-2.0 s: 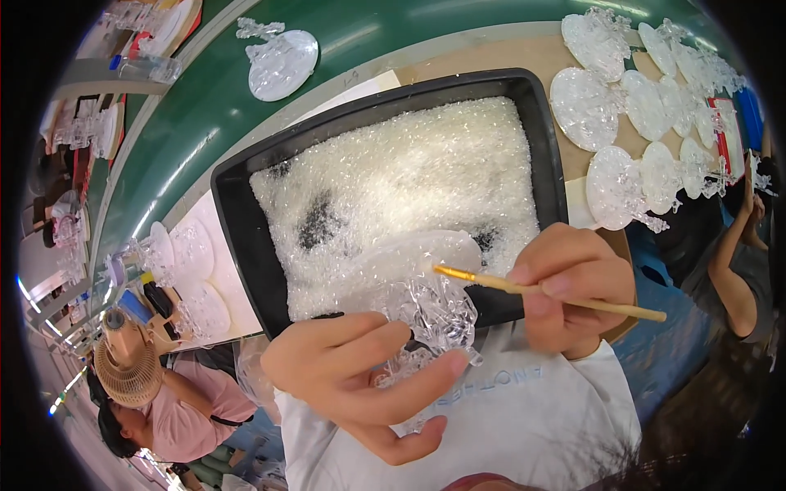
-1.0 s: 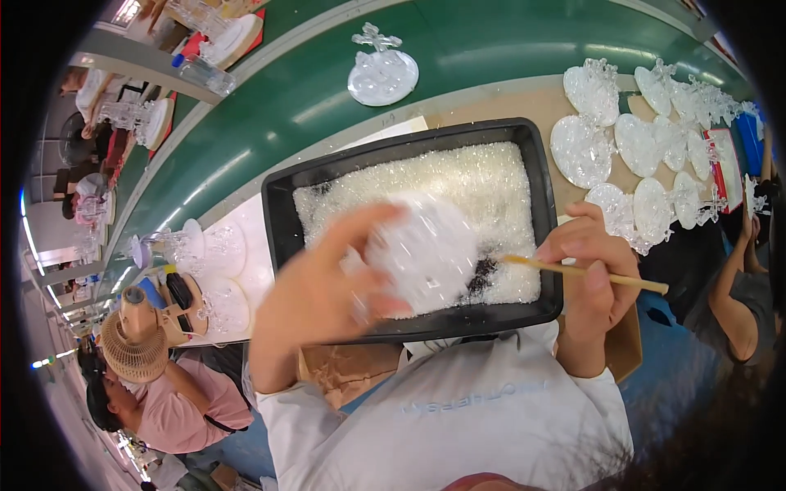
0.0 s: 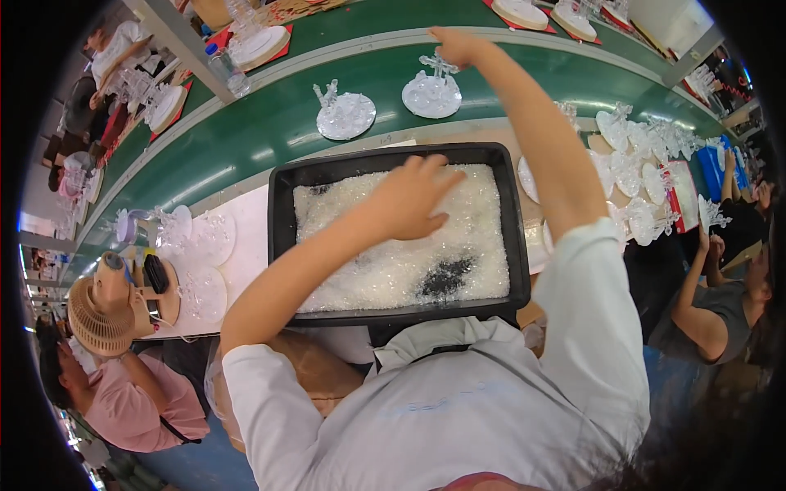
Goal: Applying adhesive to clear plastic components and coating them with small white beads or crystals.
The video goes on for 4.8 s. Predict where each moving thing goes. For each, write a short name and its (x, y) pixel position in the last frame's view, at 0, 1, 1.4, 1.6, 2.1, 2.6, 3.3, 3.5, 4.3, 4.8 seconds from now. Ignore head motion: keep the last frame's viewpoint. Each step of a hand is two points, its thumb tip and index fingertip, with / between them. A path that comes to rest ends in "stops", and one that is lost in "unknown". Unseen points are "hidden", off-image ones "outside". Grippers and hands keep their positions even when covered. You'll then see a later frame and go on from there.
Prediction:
thin wooden paintbrush: (501, 168) (475, 230) (453, 255) (430, 260) (428, 246) (512, 224) (487, 262) (481, 261) (482, 256) (482, 213)
clear cross ornament on oval base: (432, 91) (438, 245) (430, 251) (419, 269) (440, 277) (445, 259) (414, 230) (403, 226) (396, 235) (401, 214)
left hand: (441, 213)/(457, 174) (392, 266)/(405, 208) (396, 279)/(392, 230) (395, 294)/(400, 249) (407, 294)/(413, 272) (367, 239)/(374, 223) (334, 229)/(352, 191) (327, 230)/(343, 203) (317, 251)/(351, 205) (309, 212)/(298, 177)
right hand: (444, 51)/(428, 37) (476, 247)/(465, 207) (449, 266)/(447, 230) (441, 260)/(417, 217) (441, 266)/(429, 240) (477, 235)/(469, 230) (462, 241)/(448, 229) (453, 242)/(439, 230) (451, 240)/(440, 231) (443, 225)/(435, 208)

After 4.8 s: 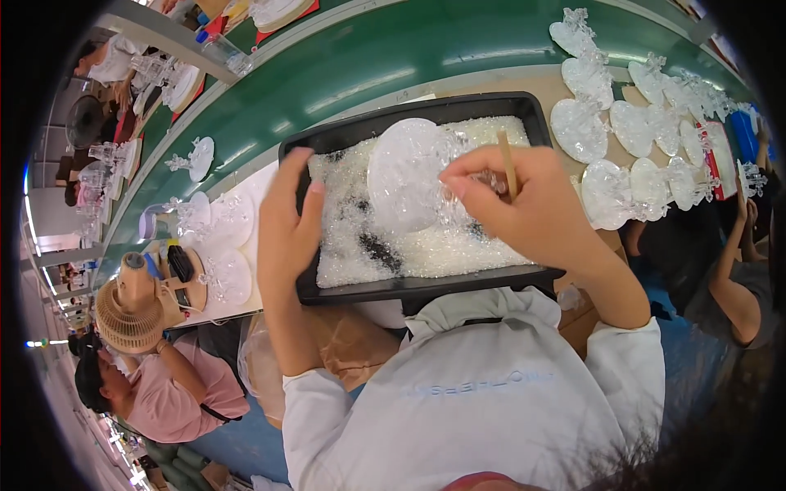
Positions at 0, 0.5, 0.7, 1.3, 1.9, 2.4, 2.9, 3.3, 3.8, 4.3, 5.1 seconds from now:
thin wooden paintbrush: (508, 169) (353, 6) outside (350, 88) (487, 186) (528, 226) (502, 216) (512, 234) (482, 212) (522, 222) (521, 224)
clear cross ornament on oval base: (414, 177) (386, 89) (373, 71) (341, 123) (346, 117) stops
clear cross ornament on oval base: (198, 158) (198, 158) (198, 158) (222, 138) (223, 152) (499, 240) (482, 234) (463, 240) (452, 218) (459, 194) (459, 171)
black tray of white beads: (420, 200) (423, 211) (419, 219) stops
left hand: (318, 184)/(303, 149) (296, 227)/(274, 199) (294, 245)/(274, 220) (212, 120)/(194, 127) (175, 163)/(166, 130) (479, 197)/(484, 163) (421, 238)/(418, 183) (437, 269)/(424, 211) (396, 236)/(392, 211) (370, 192)/(363, 159) (383, 225)/(363, 166)
right hand: (464, 186)/(453, 166) (346, 47)/(376, 40) (342, 27)/(370, 22) (328, 93)/(330, 92) (508, 167)/(458, 153) (509, 239)/(511, 191) (500, 238)/(504, 184) (491, 253)/(493, 232) (468, 216)/(484, 211) (490, 188)/(479, 205) (493, 192)/(482, 208)

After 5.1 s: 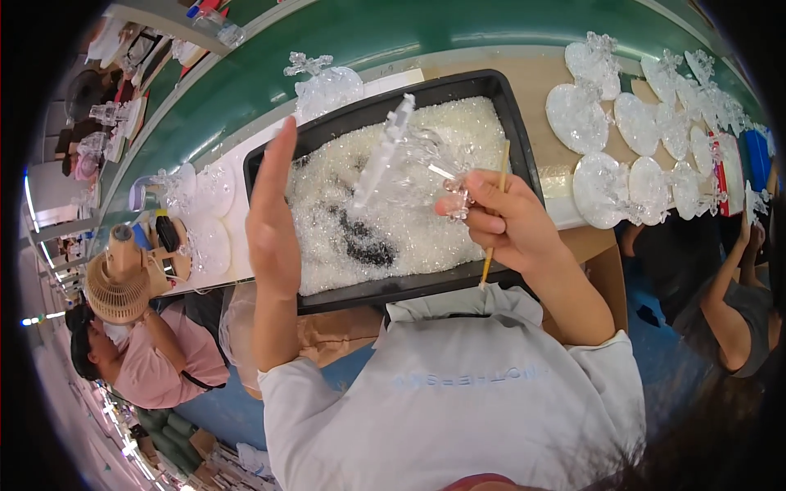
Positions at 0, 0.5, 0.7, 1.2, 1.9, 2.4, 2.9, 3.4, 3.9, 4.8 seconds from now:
thin wooden paintbrush: (495, 215) (472, 170) (428, 168) (531, 233) (448, 255) (442, 267) (447, 268) (484, 254) (457, 257) (477, 249)
clear cross ornament on oval base: (405, 157) (399, 179) (394, 164) (377, 188) (365, 198) (367, 194) (369, 186) (375, 179) (381, 184) (380, 187)
left hand: (335, 211)/(329, 145) (404, 241)/(378, 129) (407, 212)/(430, 142) (376, 192)/(334, 154) (387, 184)/(321, 163) (396, 183)/(326, 166) (394, 184)/(332, 165) (380, 247)/(342, 227) (386, 260)/(354, 239) (394, 249)/(363, 211)
right hand: (466, 177)/(452, 194) (440, 175)/(449, 202) (413, 180)/(423, 189) (550, 204)/(486, 160) (444, 263)/(443, 251) (428, 272)/(423, 256) (429, 268)/(426, 260) (478, 255)/(479, 246) (441, 260)/(445, 244) (455, 250)/(456, 234)

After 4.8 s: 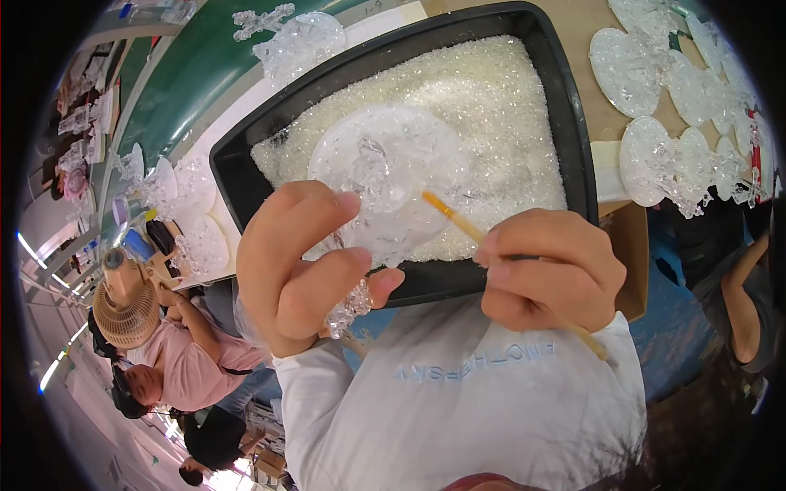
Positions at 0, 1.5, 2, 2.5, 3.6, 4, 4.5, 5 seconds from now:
thin wooden paintbrush: (516, 276) (517, 301) (492, 298) (509, 268) (497, 285) (521, 269) (522, 259) (530, 271)
clear cross ornament on oval base: (381, 196) (373, 202) (370, 194) (385, 210) (387, 213) (397, 223) (392, 228) (388, 224)
left hand: (408, 271)/(360, 252) (387, 248)/(319, 172) (377, 225)/(316, 153) (388, 251)/(349, 195) (355, 242)/(353, 218) (360, 255)/(350, 231) (342, 270)/(326, 229) (334, 272)/(315, 229)
right hand: (486, 267)/(491, 263) (477, 287)/(483, 279) (466, 287)/(466, 281) (492, 255)/(498, 247) (466, 280)/(476, 274) (477, 246)/(479, 242) (487, 238)/(489, 232) (494, 248)/(496, 247)

